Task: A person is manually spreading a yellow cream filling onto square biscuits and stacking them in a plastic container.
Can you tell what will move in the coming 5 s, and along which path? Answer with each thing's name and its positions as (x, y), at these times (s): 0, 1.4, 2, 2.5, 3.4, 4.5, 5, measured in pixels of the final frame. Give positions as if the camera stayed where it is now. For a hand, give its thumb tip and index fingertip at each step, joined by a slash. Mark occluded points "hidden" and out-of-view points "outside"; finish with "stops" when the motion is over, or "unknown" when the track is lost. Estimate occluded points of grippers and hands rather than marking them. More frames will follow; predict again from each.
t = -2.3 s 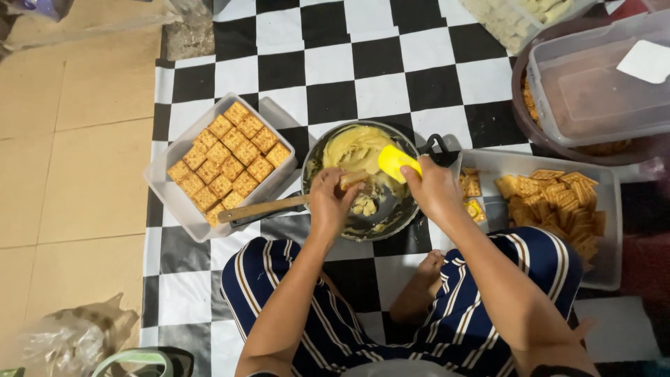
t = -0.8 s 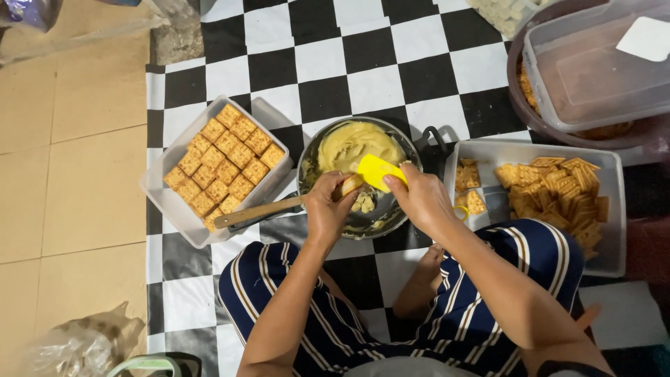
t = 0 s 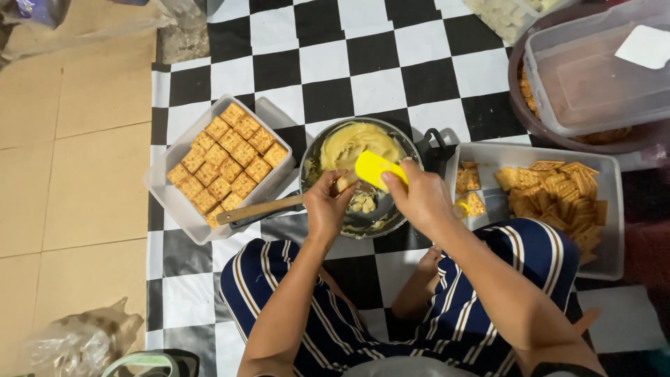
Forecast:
yellow silicone spatula: (380, 171) (380, 171) (374, 176) (383, 171) (390, 155) hidden (506, 130)
cream-filled square biscuit sandwich: (347, 181) (344, 180) (344, 186) (352, 184) (349, 179) (204, 180) (196, 156)
left hand: (358, 188)/(347, 173) (354, 188)/(342, 174) (354, 187)/(347, 172) (353, 188)/(348, 172) (336, 174)/(346, 172) (196, 175)/(193, 180) (192, 156)/(184, 161)
right hand: (379, 177)/(394, 178) (379, 176)/(392, 177) (376, 181)/(394, 186) (382, 175)/(397, 177) (367, 180)/(379, 172) unknown

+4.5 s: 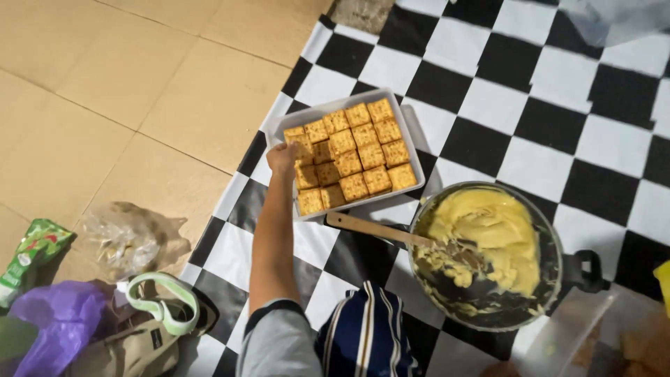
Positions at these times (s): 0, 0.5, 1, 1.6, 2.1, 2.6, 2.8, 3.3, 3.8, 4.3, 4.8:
cream-filled square biscuit sandwich: (299, 150) (312, 128) (316, 131) stops
left hand: (295, 141)/(288, 143) (308, 126)/(297, 125) (391, 261)/(414, 251) (401, 239)/(404, 228) (415, 221)/(421, 206) (418, 229)/(423, 218) (411, 224)/(410, 214) (405, 232)/(445, 236) (396, 244)/(422, 243) (423, 226)/(433, 212) (416, 233)/(416, 234)

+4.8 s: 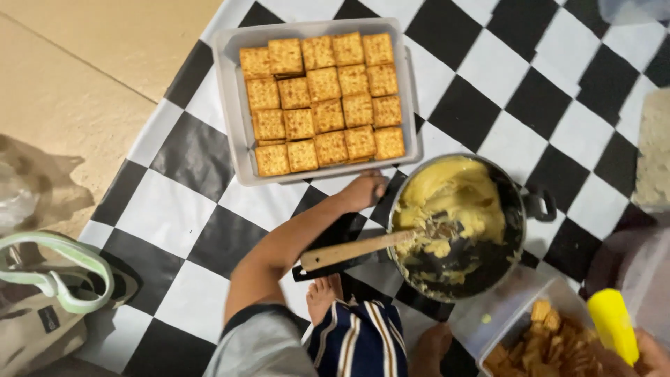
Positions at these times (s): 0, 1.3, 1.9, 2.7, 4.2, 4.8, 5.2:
yellow silicone spatula: (613, 325) outside outside outside (522, 242) (466, 245) (447, 256)
left hand: (376, 194)/(378, 196) (365, 250)/(407, 269) (492, 324)/(507, 320) (527, 330)/(523, 309) (419, 231)/(405, 221) (408, 225)/(394, 210) (413, 226)/(401, 211)
right hand: (450, 324)/(443, 326) outside outside outside (486, 238)/(482, 240) (468, 248)/(465, 245) (453, 255)/(447, 248)

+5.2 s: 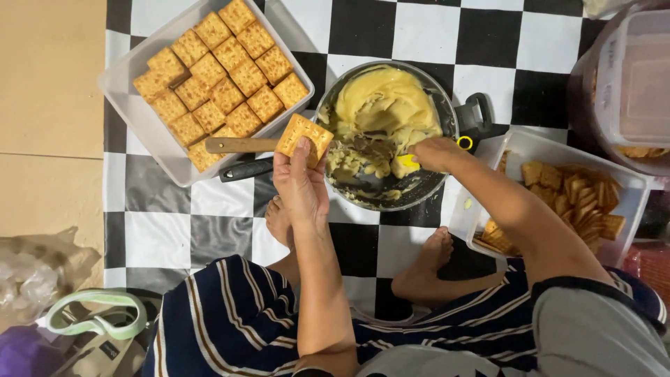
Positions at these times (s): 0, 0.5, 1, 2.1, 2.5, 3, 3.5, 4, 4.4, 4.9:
yellow silicone spatula: (410, 161) (392, 168) (373, 167) (452, 142) (498, 197) (527, 216) (476, 183) (463, 192) (465, 194) (501, 168)
square biscuit: (305, 140) (308, 143) (309, 141) (374, 142) (440, 183) (441, 192) (406, 147) (408, 149) (414, 153) (396, 158)
left hand: (303, 140)/(293, 134) (306, 143)/(296, 135) (306, 146)/(298, 138) (360, 139)/(367, 137) (421, 161)/(440, 156) (427, 171)/(447, 163) (389, 139)/(399, 128) (390, 147)/(400, 134) (393, 154)/(406, 137) (381, 153)/(388, 144)
right hand: (413, 157)/(409, 155) (394, 174)/(392, 172) (384, 175)/(386, 180) (445, 147)/(439, 146) (498, 199)/(495, 183) (533, 218)/(529, 205) (469, 201)/(470, 179) (465, 206)/(465, 185) (471, 203)/(466, 190) (495, 180)/(503, 165)

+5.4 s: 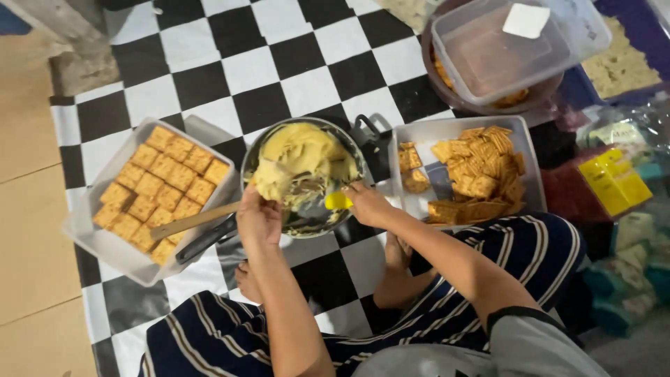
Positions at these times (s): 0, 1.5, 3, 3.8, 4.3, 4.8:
square biscuit: (269, 182) (309, 179) (337, 192) (341, 199) stops
left hand: (257, 192)/(259, 183) (293, 181)/(298, 172) (342, 185)/(331, 179) (348, 196)/(332, 182) stops
right hand: (350, 202)/(346, 190) (439, 175)/(439, 173) (352, 184)/(361, 175) (350, 197)/(349, 177) (342, 198)/(343, 183) (342, 202)/(344, 184)

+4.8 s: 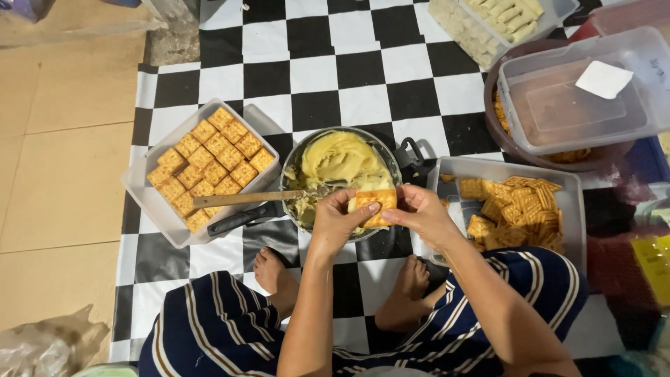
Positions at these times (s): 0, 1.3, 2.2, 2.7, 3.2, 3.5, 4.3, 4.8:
yellow silicone spatula: (372, 207) (372, 207) (386, 176) (362, 188) (372, 180) (380, 177) (375, 182) (378, 182)
square biscuit: (374, 212) (340, 198) (333, 185) (340, 192) (348, 193) stops
square biscuit: (376, 206) (342, 198) (339, 186) (345, 195) (352, 195) stops
left hand: (385, 205)/(373, 192) (356, 198)/(343, 190) (347, 193)/(332, 181) (348, 199)/(341, 184) (351, 200)/(345, 183) (351, 199)/(346, 184) (356, 199)/(346, 186) (360, 199)/(351, 186)
right hand: (378, 214)/(383, 197) (376, 190)/(376, 181) (399, 195)/(401, 186) (371, 193)/(384, 192) (380, 185)/(393, 188) (387, 182)/(398, 183) (382, 186)/(392, 188) (384, 188)/(394, 191)

